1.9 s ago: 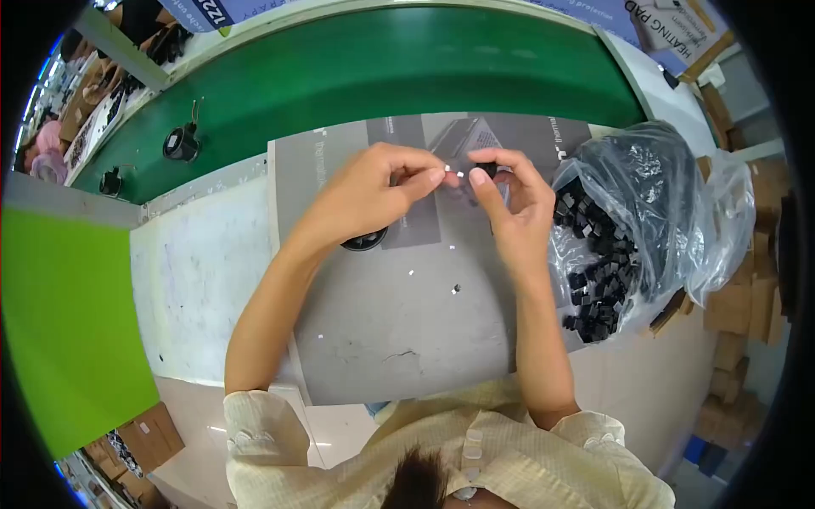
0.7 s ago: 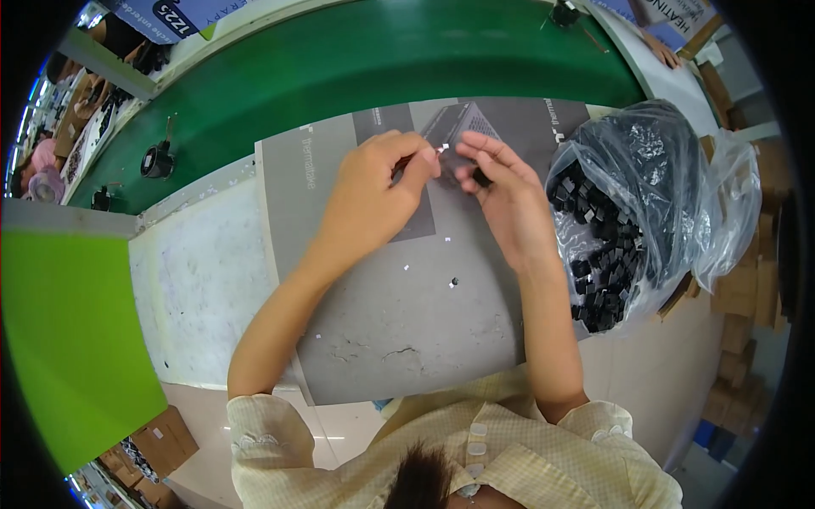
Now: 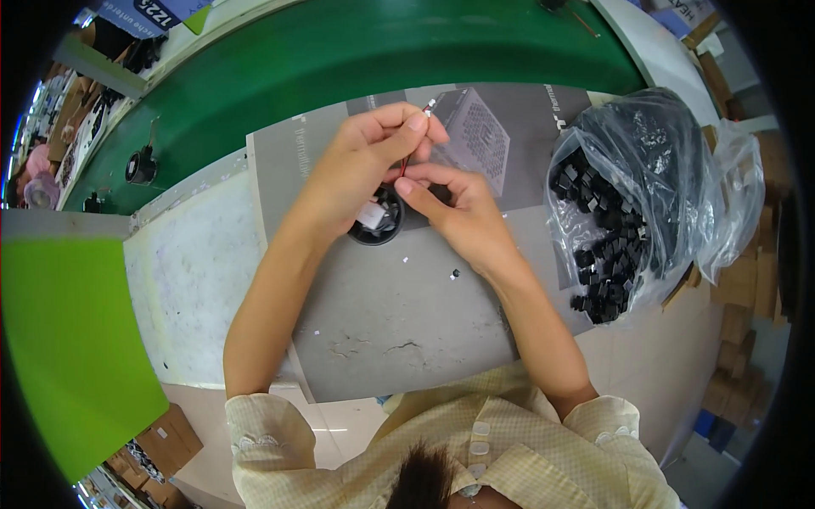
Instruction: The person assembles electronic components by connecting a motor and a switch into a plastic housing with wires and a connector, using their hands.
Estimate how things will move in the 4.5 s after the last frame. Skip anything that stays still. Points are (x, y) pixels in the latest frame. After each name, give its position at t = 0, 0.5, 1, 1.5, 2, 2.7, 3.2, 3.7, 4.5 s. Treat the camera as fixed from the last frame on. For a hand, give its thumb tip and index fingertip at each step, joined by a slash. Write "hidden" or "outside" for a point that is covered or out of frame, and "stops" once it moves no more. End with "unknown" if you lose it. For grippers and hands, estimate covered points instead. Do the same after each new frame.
small black switch piece: (439, 193) (481, 172) (493, 175) (492, 175) (500, 172) (466, 143) (460, 149) (455, 143) (457, 150)
left hand: (420, 116)/(435, 138) (451, 183)/(430, 136) (454, 166)/(453, 172) (439, 152)/(444, 167) (449, 182)/(440, 177) (434, 145)/(434, 150) (430, 138)/(433, 148) (438, 152)/(440, 155) (441, 158)/(435, 157)
right hand: (399, 184)/(392, 177) (445, 146)/(430, 159) (447, 149)/(445, 142) (453, 143)/(453, 153) (464, 137)/(455, 141) (450, 154)/(446, 125) (438, 158)/(446, 126) (444, 158)/(446, 116) (465, 146)/(446, 139)

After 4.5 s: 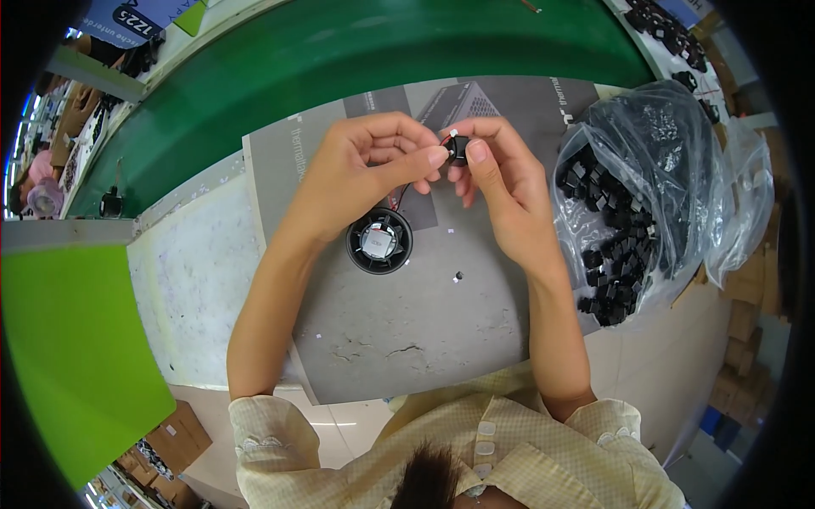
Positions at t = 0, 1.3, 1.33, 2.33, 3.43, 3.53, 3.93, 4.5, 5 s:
small black switch piece: (458, 149) (451, 142) (452, 143) (447, 142) (433, 157) (433, 158) (433, 163) (435, 174) (465, 186)
left hand: (441, 158)/(436, 156) (436, 143)/(435, 154) (438, 144)/(435, 154) (411, 148)/(406, 153) (415, 182)/(412, 185) (418, 182)/(412, 181) (415, 185)/(406, 175) (422, 185)/(411, 182) (437, 198)/(439, 176)
right hand: (466, 145)/(448, 137) (448, 157)/(445, 107) (448, 158)/(444, 107) (452, 154)/(445, 130) (445, 166)/(434, 138) (445, 167)/(433, 141) (440, 174)/(432, 148) (437, 180)/(428, 154) (475, 193)/(469, 155)

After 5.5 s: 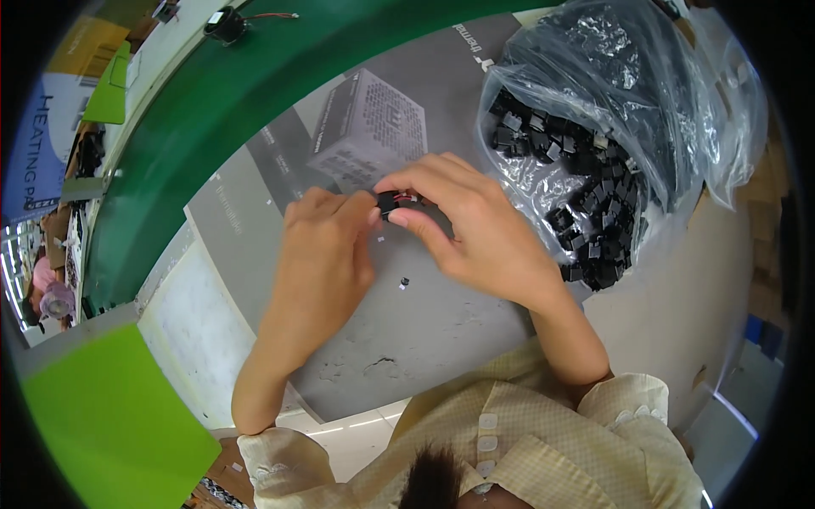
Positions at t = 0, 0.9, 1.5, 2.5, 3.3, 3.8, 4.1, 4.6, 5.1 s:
round black motor housing with wires: hidden hidden (313, 304) (316, 287) (338, 282) (337, 310) (323, 410) (386, 444) (352, 396)
small black switch piece: (387, 202) (366, 244) (365, 251) (356, 265) (364, 253) (387, 283) (324, 378) (335, 378) (339, 378)
left hand: (364, 227)/(373, 215) (354, 268)/(353, 266) (329, 276)/(334, 277) (324, 320)/(311, 246) (368, 334)/(338, 246) (378, 358)/(322, 246) (381, 436)/(284, 369) (404, 435)/(362, 431) (373, 385)/(329, 380)
right hand: (402, 217)/(396, 190) (374, 261)/(351, 226) (372, 262)/(366, 236) (380, 271)/(345, 241) (376, 272)/(373, 246) (393, 278)/(385, 286) (340, 384)/(307, 378) (380, 430)/(347, 428) (356, 370)/(357, 357)

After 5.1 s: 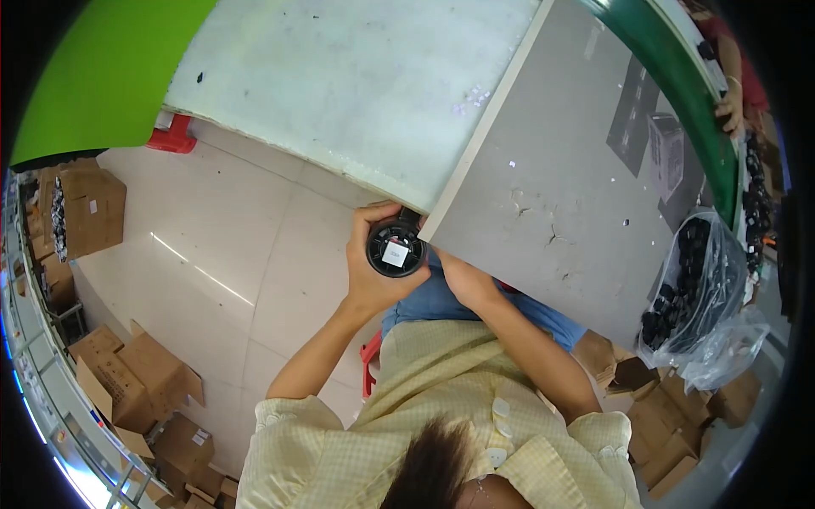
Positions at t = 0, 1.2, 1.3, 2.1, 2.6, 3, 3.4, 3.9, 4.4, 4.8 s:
round black motor housing with wires: (395, 248) (385, 258) (381, 272) (472, 302) outside outside stops
small black switch piece: (409, 219) (404, 228) (396, 240) (534, 273) outside outside stops
round black motor housing with wires: outside outside outside outside outside outside outside (611, 128) (559, 173) (603, 159)
small black switch piece: hidden hidden hidden hidden hidden hidden (669, 279) (707, 244) (676, 247) (659, 193)
left hand: (426, 260)/(395, 209) (426, 261)/(385, 223) (422, 272)/(383, 234) (493, 322)/(534, 244) outside outside outside (557, 147)/(581, 82) (562, 157)/(561, 152) (624, 165)/(612, 177)
right hand: (423, 230)/(421, 220) (425, 246)/(420, 233) (410, 246)/(397, 227) (563, 299)/(581, 262) (678, 310)/(692, 298) (648, 293)/(663, 279) (656, 283)/(678, 263) (708, 262)/(710, 221) (671, 262)/(682, 232) (654, 203)/(665, 181)

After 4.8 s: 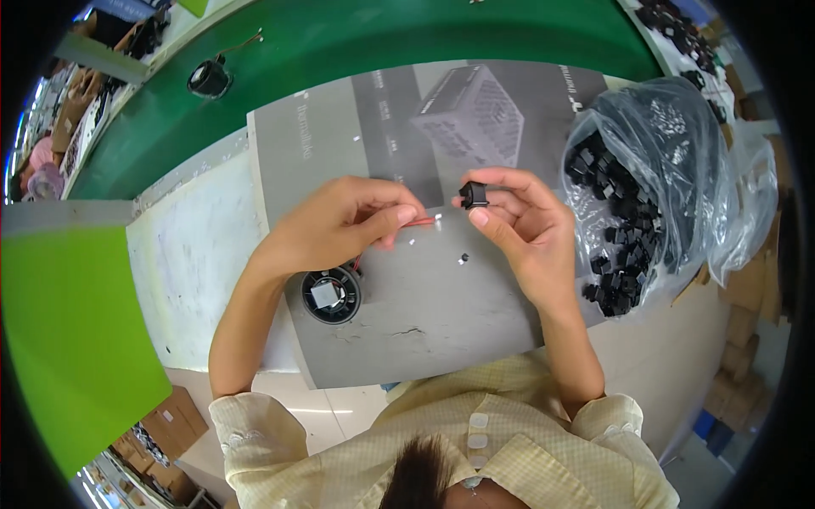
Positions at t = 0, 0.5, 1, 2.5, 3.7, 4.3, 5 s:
round black motor housing with wires: (331, 294) (331, 294) (331, 294) (351, 282) (365, 311) (391, 285) (222, 71)
small black switch piece: (474, 195) (447, 211) (437, 207) (412, 245) (408, 302) (421, 276) (229, 74)
left hand: (409, 216)/(415, 229) (409, 197)/(412, 224) (413, 217)/(418, 242) (373, 313)/(366, 267) (403, 354)/(374, 271) (399, 309)/(399, 237) (238, 95)/(206, 72)
right hand: (471, 215)/(474, 171) (447, 229)/(449, 188) (440, 223)/(436, 183) (431, 257)/(420, 233) (421, 312)/(392, 277) (461, 280)/(453, 245) (589, 227)/(600, 190)

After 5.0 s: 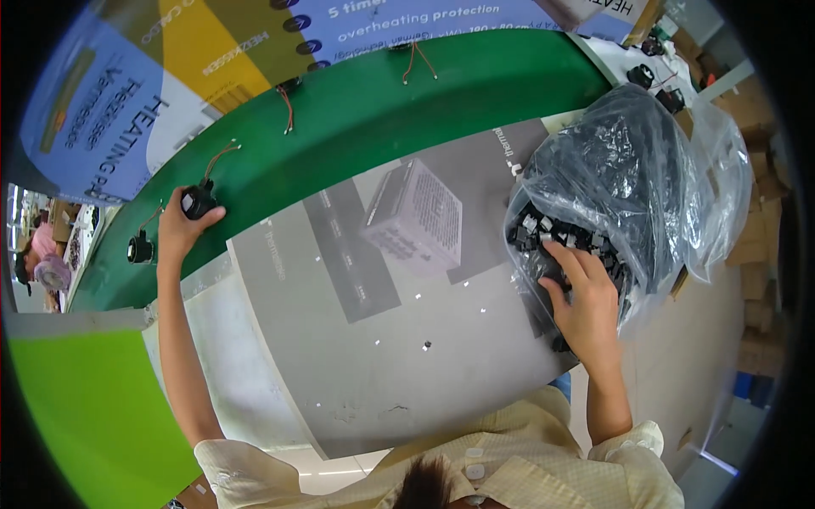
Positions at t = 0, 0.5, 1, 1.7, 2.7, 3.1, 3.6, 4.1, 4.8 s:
round black motor housing with wires: (196, 202) (178, 226) stops
small black switch piece: (206, 185) (198, 194) (186, 209) stops
round black motor housing with wires: (289, 85) (247, 107) (303, 220) hidden (316, 361) stops
small black switch piece: hidden hidden (549, 272) (426, 259) (446, 292) (435, 290) (420, 291) (415, 289) (408, 307)
left hand: (218, 210)/(185, 189) (222, 103)/(221, 85) (286, 237)/(269, 195) (350, 300)/(358, 291) (379, 283)/(377, 283) (387, 293)/(384, 290) (397, 304)/(395, 306) (397, 307)/(393, 309) (389, 308)/(384, 316)
right hand: (548, 282)/(552, 246) (547, 271)/(550, 245) (543, 285)/(549, 256) (423, 278)/(414, 244) (464, 307)/(445, 278) (437, 305)/(429, 277) (424, 303)/(406, 266) (428, 297)/(416, 266) (418, 313)/(404, 290)

